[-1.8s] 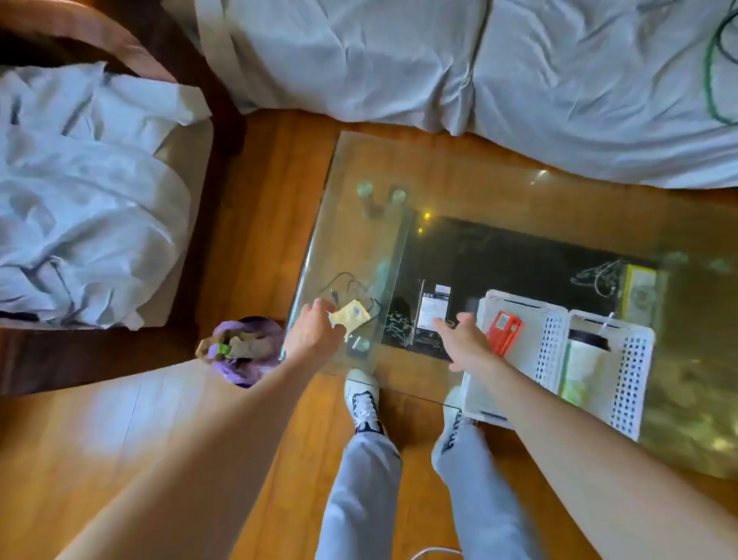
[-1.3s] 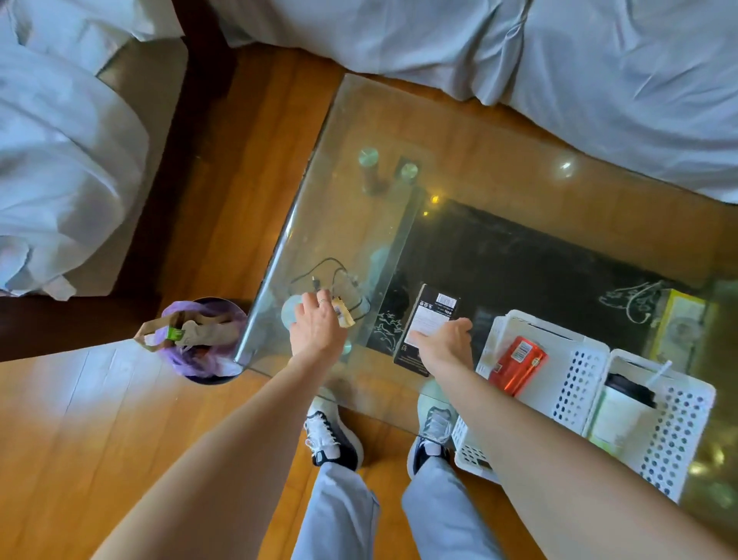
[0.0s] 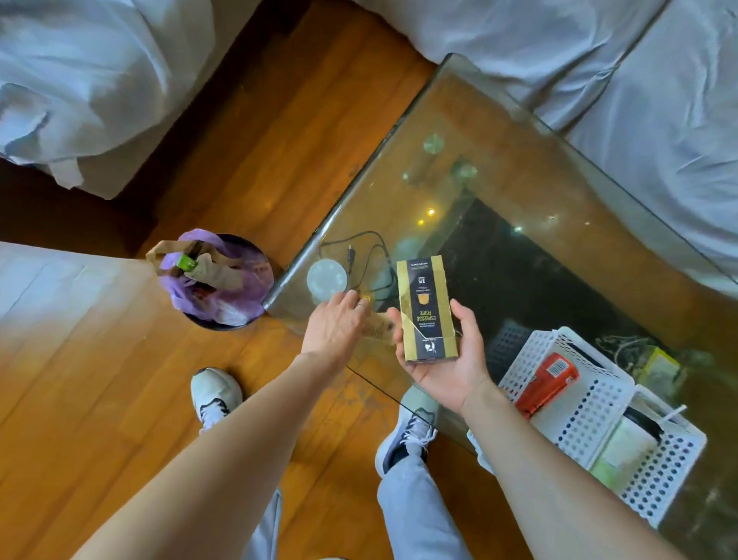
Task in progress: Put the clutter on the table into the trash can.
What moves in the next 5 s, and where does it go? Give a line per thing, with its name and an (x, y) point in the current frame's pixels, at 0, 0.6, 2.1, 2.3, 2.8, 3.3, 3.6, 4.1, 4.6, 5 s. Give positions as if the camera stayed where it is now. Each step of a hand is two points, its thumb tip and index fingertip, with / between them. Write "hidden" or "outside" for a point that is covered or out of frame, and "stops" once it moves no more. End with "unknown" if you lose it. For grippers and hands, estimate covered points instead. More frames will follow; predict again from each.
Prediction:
black and gold box: (426, 308) (262, 303) (233, 287) (233, 287) (233, 287) (233, 287) (233, 287) (233, 287) (233, 287) hidden
red soda can: (545, 384) (545, 384) (545, 384) (545, 384) (557, 389) (578, 396) (452, 370) (77, 366) (117, 325) (140, 317)
paper cup with black lid and straw: (624, 451) (624, 451) (624, 451) (624, 451) (610, 449) (655, 469) (575, 416) (235, 342) (213, 252) (216, 286)
left hand: (356, 326)/(361, 303) (161, 330)/(160, 321) (470, 398)/(476, 389) (588, 447)/(586, 422) (552, 423)/(542, 388) (592, 445)/(563, 407) (484, 432)/(435, 392) (78, 397)/(50, 371) (113, 346)/(97, 332) (135, 334)/(119, 316)
right hand: (445, 299)/(402, 308) (234, 296)/(235, 304) (552, 435)/(546, 425) (664, 504)/(681, 484) (596, 471)/(615, 477) (635, 488)/(654, 494) (560, 464)/(591, 440) (177, 397)/(237, 346) (197, 284)/(210, 239) (206, 281)/(221, 231)

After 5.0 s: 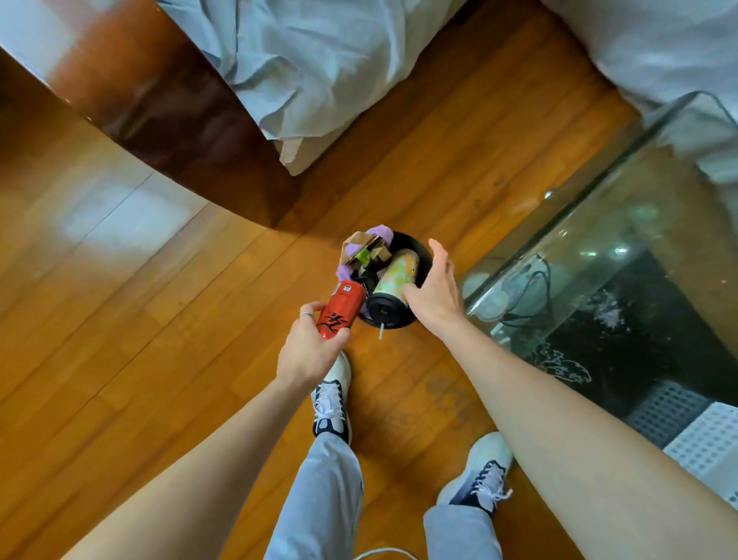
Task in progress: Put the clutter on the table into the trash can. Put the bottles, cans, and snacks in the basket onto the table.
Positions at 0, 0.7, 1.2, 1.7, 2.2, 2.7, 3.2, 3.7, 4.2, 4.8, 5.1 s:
red soda can: (340, 308) (414, 261) stops
left hand: (348, 328)/(324, 305) (380, 351)/(356, 312) unknown
right hand: (409, 287)/(433, 240) (448, 377)/(449, 345) outside unknown

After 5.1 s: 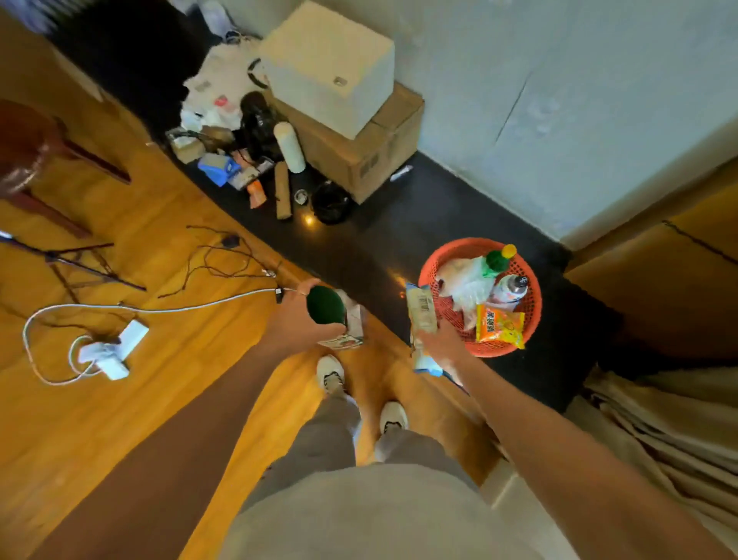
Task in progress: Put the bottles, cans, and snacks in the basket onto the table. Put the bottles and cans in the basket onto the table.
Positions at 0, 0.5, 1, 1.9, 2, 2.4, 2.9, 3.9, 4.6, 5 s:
jar with green lid: (334, 315) (93, 472) outside outside outside outside outside outside outside outside
long white and blue snack pack: (423, 328) (181, 388) outside outside outside outside outside outside stops
left hand: (347, 329)/(321, 284) (35, 511)/(9, 503) outside outside outside outside outside outside outside outside
right hand: (419, 339)/(423, 332) (178, 401)/(184, 380) outside outside outside outside outside outside outside outside/(7, 537)

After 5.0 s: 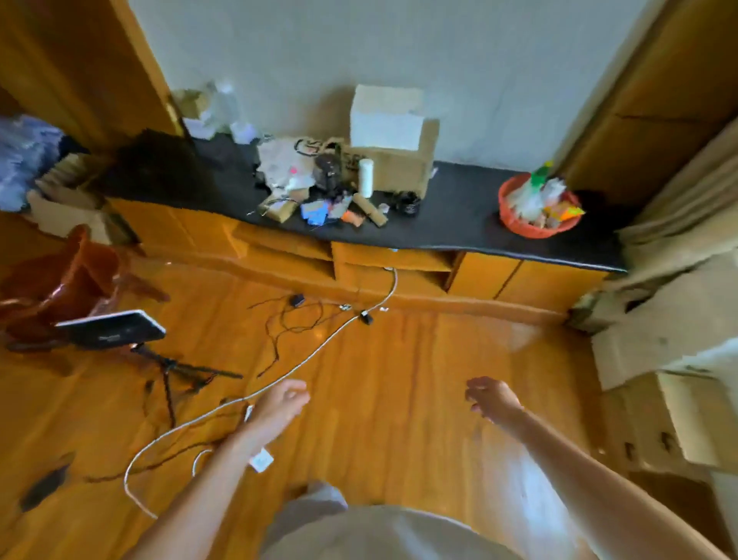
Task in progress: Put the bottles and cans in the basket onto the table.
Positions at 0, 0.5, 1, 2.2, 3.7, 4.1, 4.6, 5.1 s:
green bottle with yellow cap: (539, 177) (539, 177) (539, 177) (539, 176) (485, 425) outside outside outside
white and pink bottle with dark cap: (553, 191) (553, 191) (553, 191) (548, 187) (453, 345) (379, 454) outside outside
left hand: (303, 403)/(303, 395) (420, 268)/(421, 271) (472, 219)/(471, 223) (545, 170)/(539, 164) (486, 412)/(488, 414) outside outside outside
right hand: (471, 400)/(468, 394) (571, 374)/(570, 375) (595, 287)/(590, 285) (553, 176)/(552, 175) (466, 328)/(463, 323) (390, 454)/(375, 453) outside outside

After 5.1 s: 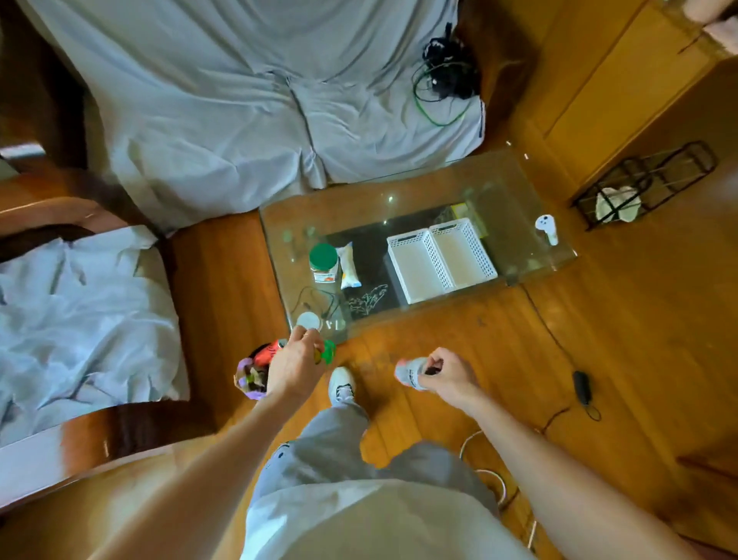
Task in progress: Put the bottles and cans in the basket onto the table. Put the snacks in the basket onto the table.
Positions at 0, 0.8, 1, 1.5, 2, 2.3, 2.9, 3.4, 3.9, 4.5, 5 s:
green bottle with yellow cap: (324, 351) (316, 298) (320, 294) (323, 284) stops
white and pink bottle with dark cap: (414, 372) (370, 284) (370, 291) (375, 281) (382, 278) stops
left hand: (322, 363)/(318, 350) (313, 285)/(308, 279) (316, 278)/(311, 272) (330, 272)/(322, 264) (339, 267)/(342, 265) (368, 345)/(370, 345) outside outside unknown
right hand: (419, 382)/(427, 371) (363, 280)/(369, 274) (365, 278)/(373, 275) (369, 274)/(373, 268) (389, 271)/(391, 271) (427, 447)/(430, 442) outside outside unknown

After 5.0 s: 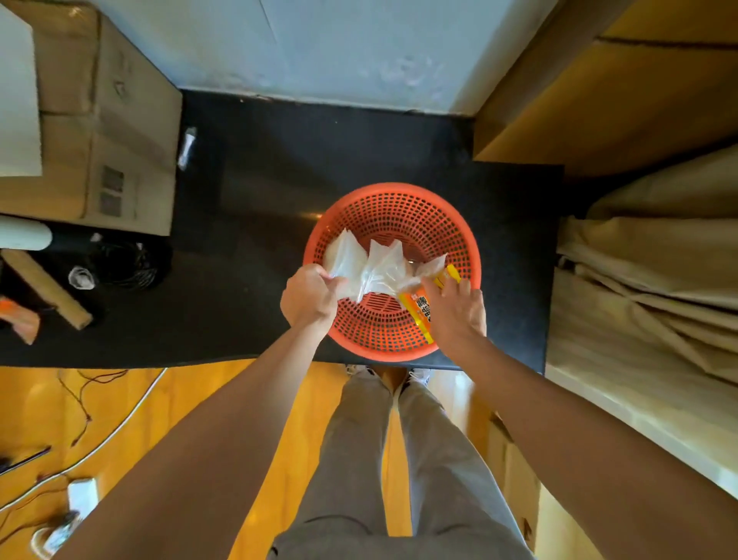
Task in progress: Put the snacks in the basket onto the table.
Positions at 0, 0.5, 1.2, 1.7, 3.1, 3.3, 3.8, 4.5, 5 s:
orange snack bag: (428, 305) (443, 356) (433, 340) (341, 465) outside outside outside outside outside
translucent white snack packet: (345, 264) (342, 303) (355, 375) (238, 527) outside outside outside outside outside
left hand: (345, 276)/(333, 282) (336, 289)/(327, 307) (367, 397)/(361, 403) outside outside outside outside outside outside
right hand: (437, 312)/(428, 277) (444, 324)/(444, 314) (451, 333)/(432, 319) (349, 477)/(333, 450) outside outside outside outside outside

